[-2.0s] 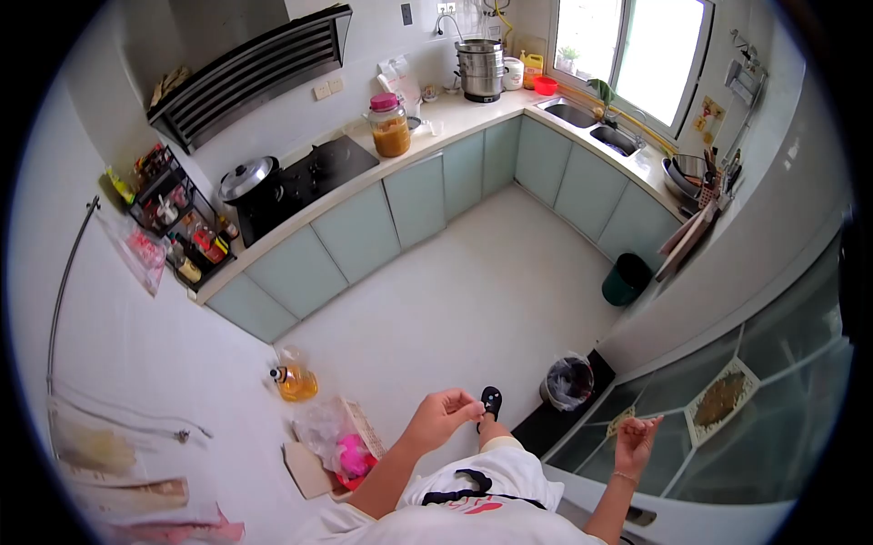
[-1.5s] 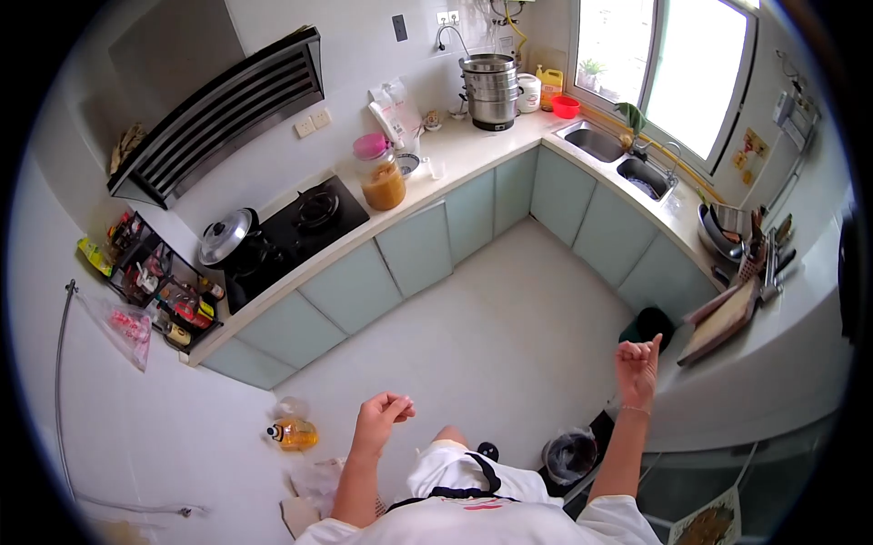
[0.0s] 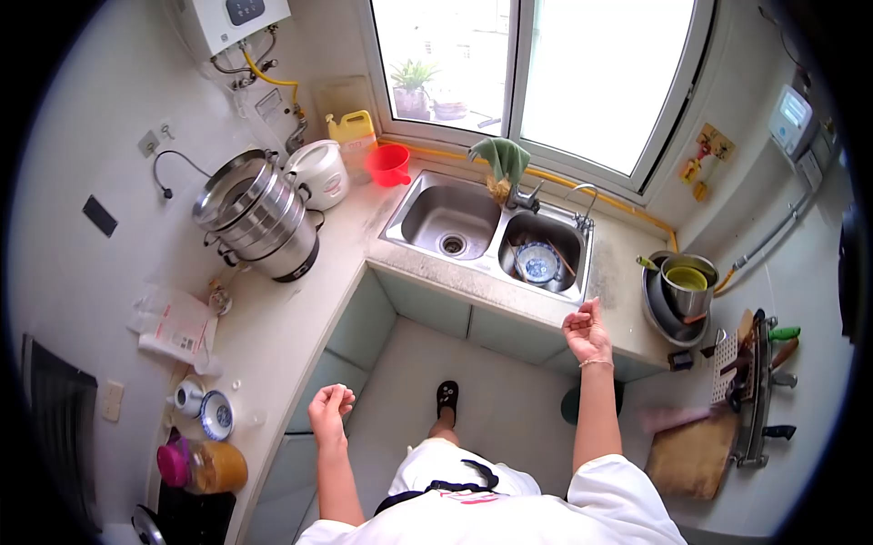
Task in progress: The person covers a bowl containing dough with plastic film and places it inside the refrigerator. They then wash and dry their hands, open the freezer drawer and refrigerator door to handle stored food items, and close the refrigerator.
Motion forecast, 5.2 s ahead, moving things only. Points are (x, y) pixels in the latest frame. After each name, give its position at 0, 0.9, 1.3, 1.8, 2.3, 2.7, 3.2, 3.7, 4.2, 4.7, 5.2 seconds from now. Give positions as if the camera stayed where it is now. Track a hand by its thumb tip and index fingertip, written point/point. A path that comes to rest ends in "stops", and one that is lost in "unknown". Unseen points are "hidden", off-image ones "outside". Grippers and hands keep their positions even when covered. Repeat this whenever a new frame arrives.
left hand: (337, 385)/(341, 388) (400, 224)/(392, 228) (416, 208)/(417, 214) (444, 177)/(446, 181) (452, 167)/(454, 168) (457, 166)/(457, 169) (451, 160)/(465, 164) (453, 167)/(466, 168) (457, 163)/(460, 166) (455, 170)/(464, 174) (453, 166)/(455, 164)
right hand: (601, 299)/(592, 306) (544, 216)/(542, 218) (534, 199)/(537, 185) (472, 177)/(467, 179) (462, 166)/(458, 168) (458, 173)/(454, 178) (464, 167)/(463, 169) (461, 172)/(458, 174) (457, 173)/(453, 171) (458, 174)/(455, 170) (462, 171)/(456, 163)

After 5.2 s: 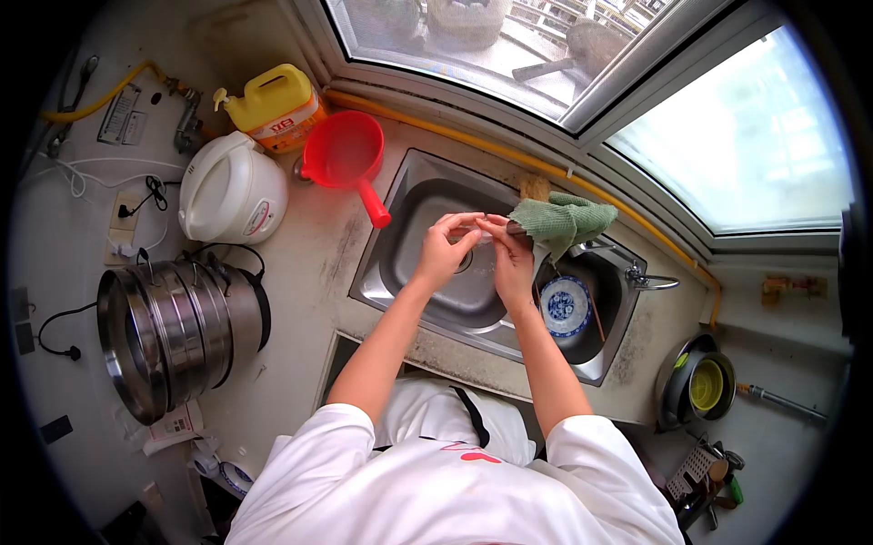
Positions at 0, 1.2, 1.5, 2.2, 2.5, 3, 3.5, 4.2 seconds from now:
left hand: (479, 231)/(480, 214) (483, 221)/(487, 217) (483, 228)/(476, 230) (495, 239)/(499, 231) (483, 229)/(492, 233) (471, 214)/(504, 218) (477, 210)/(511, 215) (515, 255)/(513, 245)
right hand: (494, 242)/(484, 223) (499, 235)/(489, 214) (518, 206)/(488, 184) (515, 202)/(479, 181) (507, 200)/(467, 206) (475, 243)/(466, 212) (490, 240)/(501, 213) (587, 232)/(609, 230)

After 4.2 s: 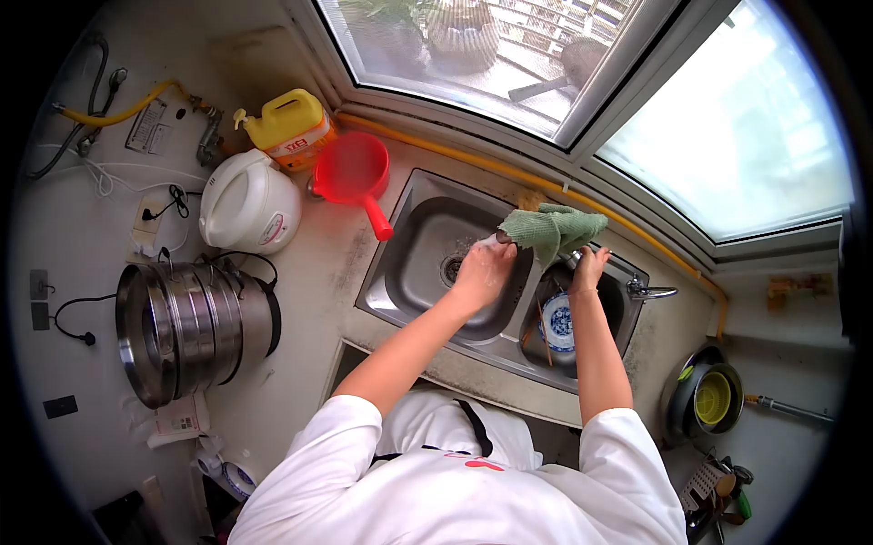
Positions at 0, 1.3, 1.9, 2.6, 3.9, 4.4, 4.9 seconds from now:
small clear plastic cup: hidden hidden (277, 478) (277, 478) (277, 478) (278, 479) (268, 451)
left hand: (508, 266)/(506, 256) (434, 337)/(427, 340) (243, 470)/(242, 463) (226, 493)/(224, 489) (244, 474)/(244, 477) (273, 487)/(276, 492) (264, 461)/(259, 463)
right hand: (583, 244)/(607, 242) (510, 324)/(513, 310) (244, 457)/(245, 451) (225, 486)/(225, 482) (238, 466)/(237, 457) (400, 350)/(408, 342) (517, 348)/(520, 346)

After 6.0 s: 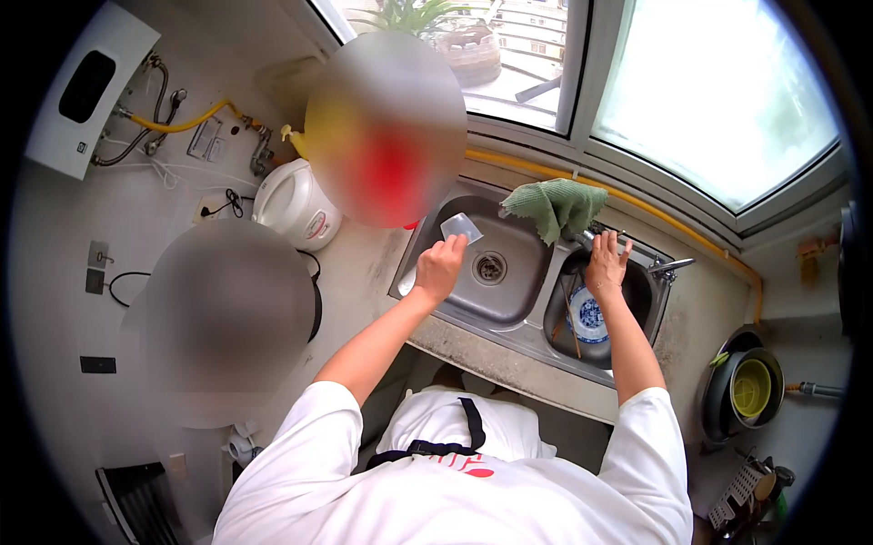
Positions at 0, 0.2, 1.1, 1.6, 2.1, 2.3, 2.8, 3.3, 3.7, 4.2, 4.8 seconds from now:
small clear plastic cup: (461, 229) (473, 231) (482, 220) (488, 224) (488, 226) (485, 232) (461, 220) (445, 259) (353, 334) (305, 446) (297, 465)
left hand: (458, 249)/(455, 248) (465, 235)/(458, 235) (474, 203)/(494, 217) (481, 203)/(498, 218) (477, 205)/(488, 230) (485, 215)/(475, 219) (467, 233)/(452, 208) (431, 256)/(442, 262) (330, 336)/(362, 342) (298, 449)/(300, 447) (309, 470)/(291, 476)
right hand: (598, 260)/(600, 238) (581, 269)/(589, 244) (476, 228)/(478, 219) (475, 251)/(474, 237) (500, 259)/(491, 238) (556, 260)/(568, 238) (598, 223)/(620, 214) (555, 278)/(559, 282) (500, 276)/(504, 271) (378, 348)/(384, 347) (278, 389)/(284, 382)

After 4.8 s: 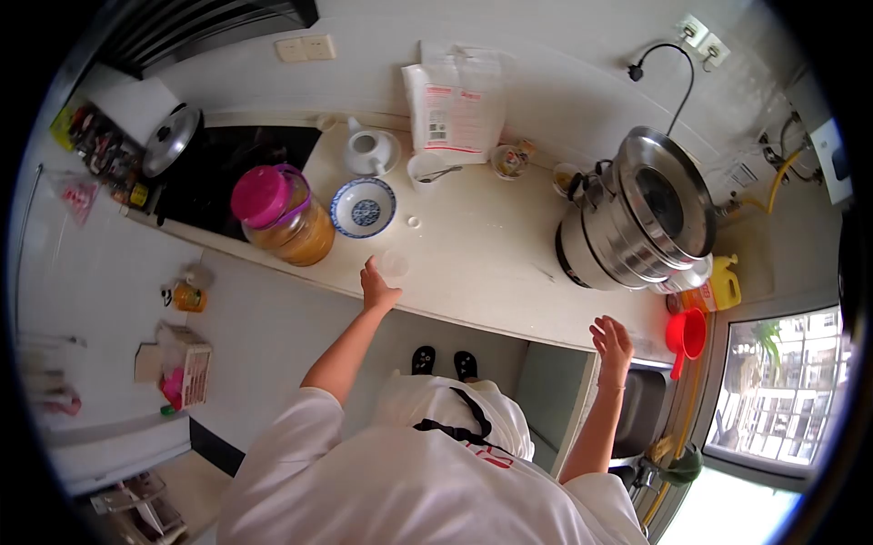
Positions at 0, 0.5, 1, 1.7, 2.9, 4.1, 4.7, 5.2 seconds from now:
left hand: (397, 288)/(373, 257) (340, 377)/(323, 372) (298, 505)/(295, 501) unknown
right hand: (609, 323)/(604, 318) (545, 296)/(546, 282) (422, 319)/(411, 319) (237, 365)/(233, 358) (252, 307)/(252, 304) (138, 427)/(129, 415) (111, 472)/(109, 467) (114, 523)/(116, 523)

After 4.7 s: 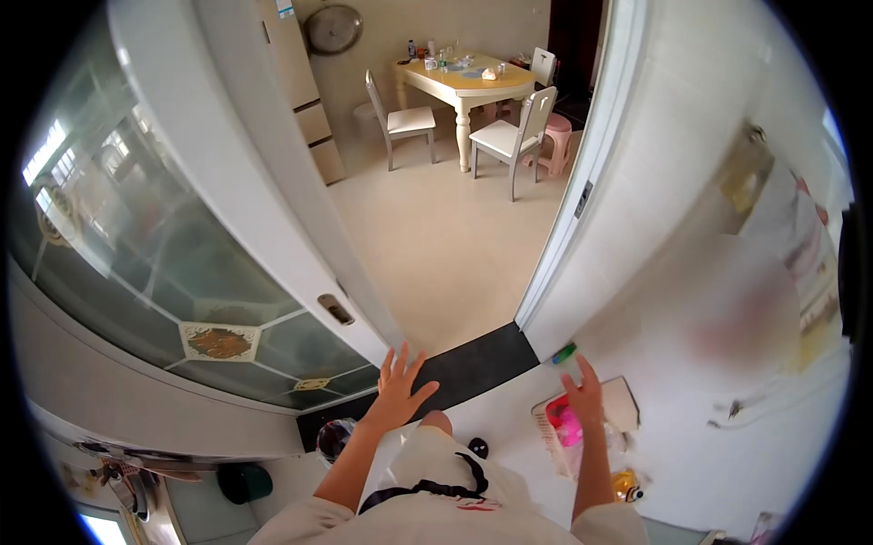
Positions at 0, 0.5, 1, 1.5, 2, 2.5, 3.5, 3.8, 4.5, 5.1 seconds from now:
yellow soft tissue pack: (488, 74) (488, 74) (488, 74) (488, 74) (488, 74) (488, 74) (488, 74) (480, 63) (469, 55) (469, 55)
white paper tissue: hidden hidden hidden hidden hidden hidden (489, 75) (483, 62) (475, 53) (435, 59)
left hand: (438, 390)/(425, 357) (444, 219)/(435, 207) (419, 149)/(403, 148) (433, 107)/(423, 106) (443, 68)/(443, 63) (455, 57)/(454, 55) (432, 66)/(430, 67) (432, 66)/(431, 67) (432, 64)/(433, 67) (430, 57)/(432, 59)
right hand: (564, 374)/(577, 357) (501, 167)/(500, 165) (517, 141)/(513, 148) (493, 80)/(481, 86) (470, 56)/(457, 58) (464, 49)/(452, 50) (490, 73)/(491, 73) (485, 59)/(485, 59) (478, 48)/(478, 48) (441, 46)/(443, 47)

